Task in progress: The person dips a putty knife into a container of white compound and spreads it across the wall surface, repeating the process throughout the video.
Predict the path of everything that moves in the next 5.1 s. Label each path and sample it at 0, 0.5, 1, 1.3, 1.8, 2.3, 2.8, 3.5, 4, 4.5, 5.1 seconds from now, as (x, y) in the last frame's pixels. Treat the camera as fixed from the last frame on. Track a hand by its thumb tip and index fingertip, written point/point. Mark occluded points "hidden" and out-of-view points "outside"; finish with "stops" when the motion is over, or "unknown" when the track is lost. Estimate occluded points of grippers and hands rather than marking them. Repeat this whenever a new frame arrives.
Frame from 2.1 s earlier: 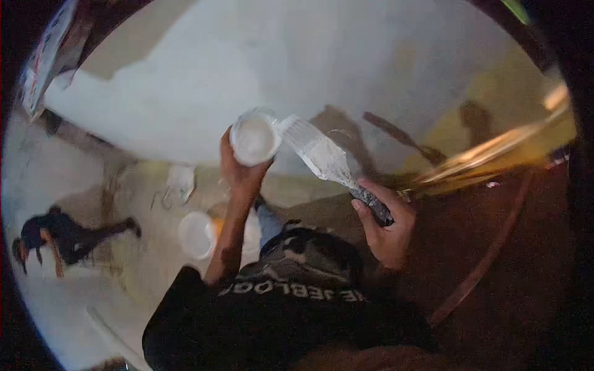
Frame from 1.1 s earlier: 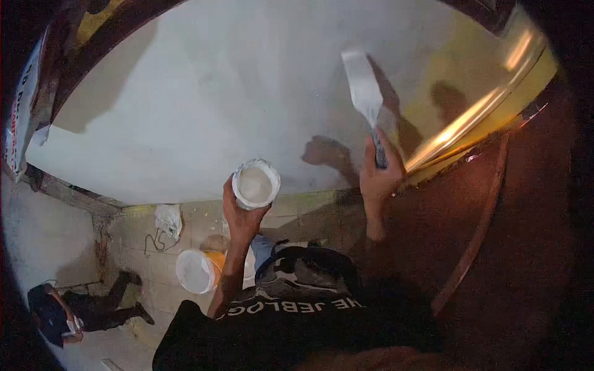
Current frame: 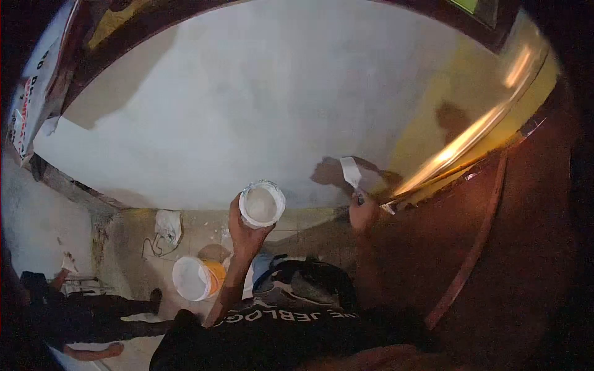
white-coated brush with dark handle: (354, 178) (368, 121) (361, 174) (380, 99) (340, 179) (385, 100) (331, 181) (389, 68) (339, 176) (387, 104) (347, 172)
right hand: (355, 189)/(360, 185) (367, 149)/(375, 140) (361, 191)/(365, 189) (378, 134)/(388, 124) (342, 193)/(346, 194) (384, 135)/(390, 128) (330, 195)/(336, 192) (384, 106)/(399, 98) (343, 191)/(347, 192) (394, 132)/(403, 129) (347, 187)/(353, 188)

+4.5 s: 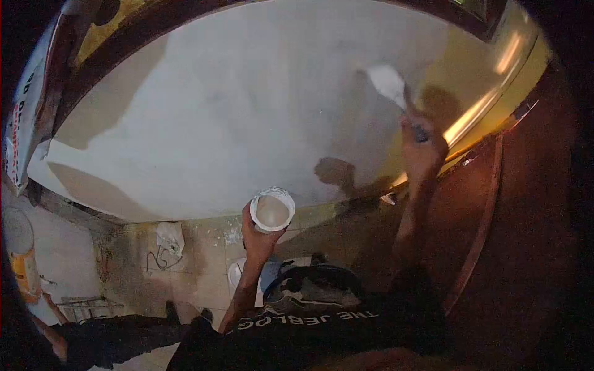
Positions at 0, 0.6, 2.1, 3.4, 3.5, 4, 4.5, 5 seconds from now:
white-coated brush with dark handle: (394, 92) (353, 164) (368, 129) (349, 151) (345, 166) (312, 96) (320, 177) (319, 168)
right hand: (403, 118)/(410, 114) (355, 179)/(360, 180) (376, 152)/(380, 153) (352, 170)/(358, 169) (351, 180)/(356, 179) (321, 129)/(326, 124) (328, 189)/(333, 188) (324, 181)/(329, 181)

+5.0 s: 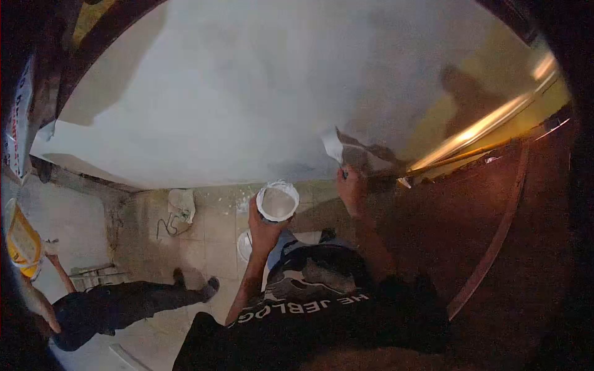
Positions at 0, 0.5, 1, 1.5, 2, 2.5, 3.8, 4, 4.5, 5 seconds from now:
white-coated brush with dark handle: (335, 151) (390, 92) (360, 168) (351, 129) (360, 135) (367, 136) (349, 171) (347, 136) (417, 48) (349, 149)
right hand: (339, 166)/(344, 166) (388, 139)/(397, 134) (365, 180)/(368, 181) (351, 157)/(356, 151) (368, 153)/(371, 150) (367, 159)/(372, 157) (352, 180)/(358, 180) (354, 160)/(360, 157) (426, 105)/(434, 98) (356, 168)/(361, 169)

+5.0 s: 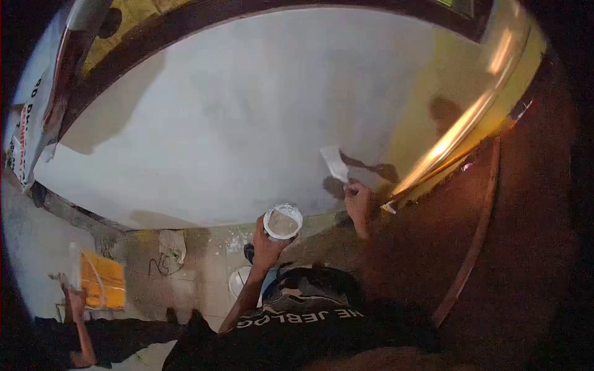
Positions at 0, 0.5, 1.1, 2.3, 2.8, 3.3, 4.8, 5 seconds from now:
white-coated brush with dark handle: (339, 170) (381, 76) (343, 179) (358, 166) (395, 98) (359, 178) (365, 103) (358, 95)
right hand: (346, 185)/(350, 186) (385, 111)/(393, 109) (348, 189)/(352, 187) (363, 177)/(365, 173) (399, 126)/(405, 126) (358, 185)/(362, 187) (372, 127)/(378, 125) (367, 127)/(371, 126)

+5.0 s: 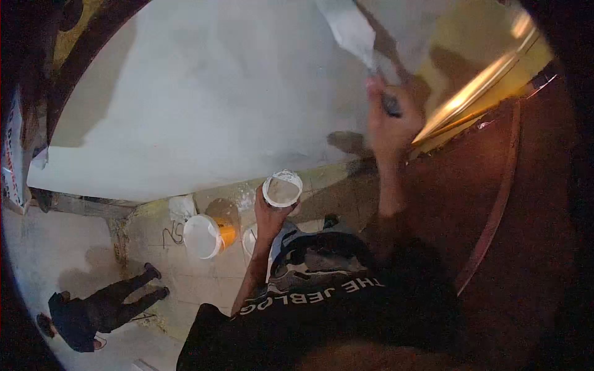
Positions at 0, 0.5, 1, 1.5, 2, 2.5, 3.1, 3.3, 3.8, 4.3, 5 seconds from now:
white-coated brush with dark handle: (359, 44) (341, 145) (393, 5) (343, 157) (416, 33) (352, 149) (379, 28) (359, 108) (375, 38) (349, 153) (362, 120)
right hand: (372, 82)/(378, 82) (345, 152)/(349, 151) (402, 47)/(405, 49) (347, 161)/(350, 161) (420, 82)/(425, 78) (355, 159)/(359, 156) (390, 66)/(397, 67) (363, 131)/(366, 132) (386, 90)/(393, 88) (355, 167)/(356, 168) (357, 139)/(353, 143)

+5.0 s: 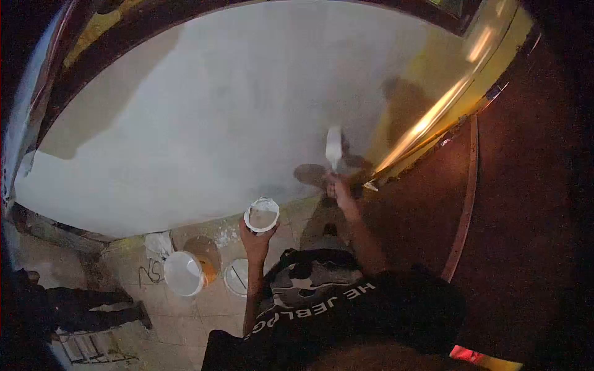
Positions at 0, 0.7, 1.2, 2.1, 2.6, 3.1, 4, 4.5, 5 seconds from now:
small white paint container: (262, 215) (265, 219) (262, 220) (263, 221) (264, 221) (259, 225) (245, 213) (255, 212) (247, 201)
white-coated brush with dark handle: (333, 152) (355, 85) (345, 134) (335, 129) (295, 149) (315, 124) (267, 213) (269, 219) (287, 208)
left hand: (278, 222)/(252, 208) (280, 228)/(258, 210) (277, 228)/(255, 212) (278, 228)/(256, 213) (280, 228)/(256, 213) (275, 231)/(249, 219) (265, 212)/(224, 212) (277, 214)/(237, 210) (265, 203)/(225, 198)
right hand: (330, 169)/(326, 174) (362, 106)/(355, 106) (349, 140)/(347, 142) (343, 139)/(339, 141) (301, 166)/(299, 172) (324, 138)/(316, 144) (303, 220)/(297, 208) (287, 223)/(283, 211) (326, 212)/(316, 195)

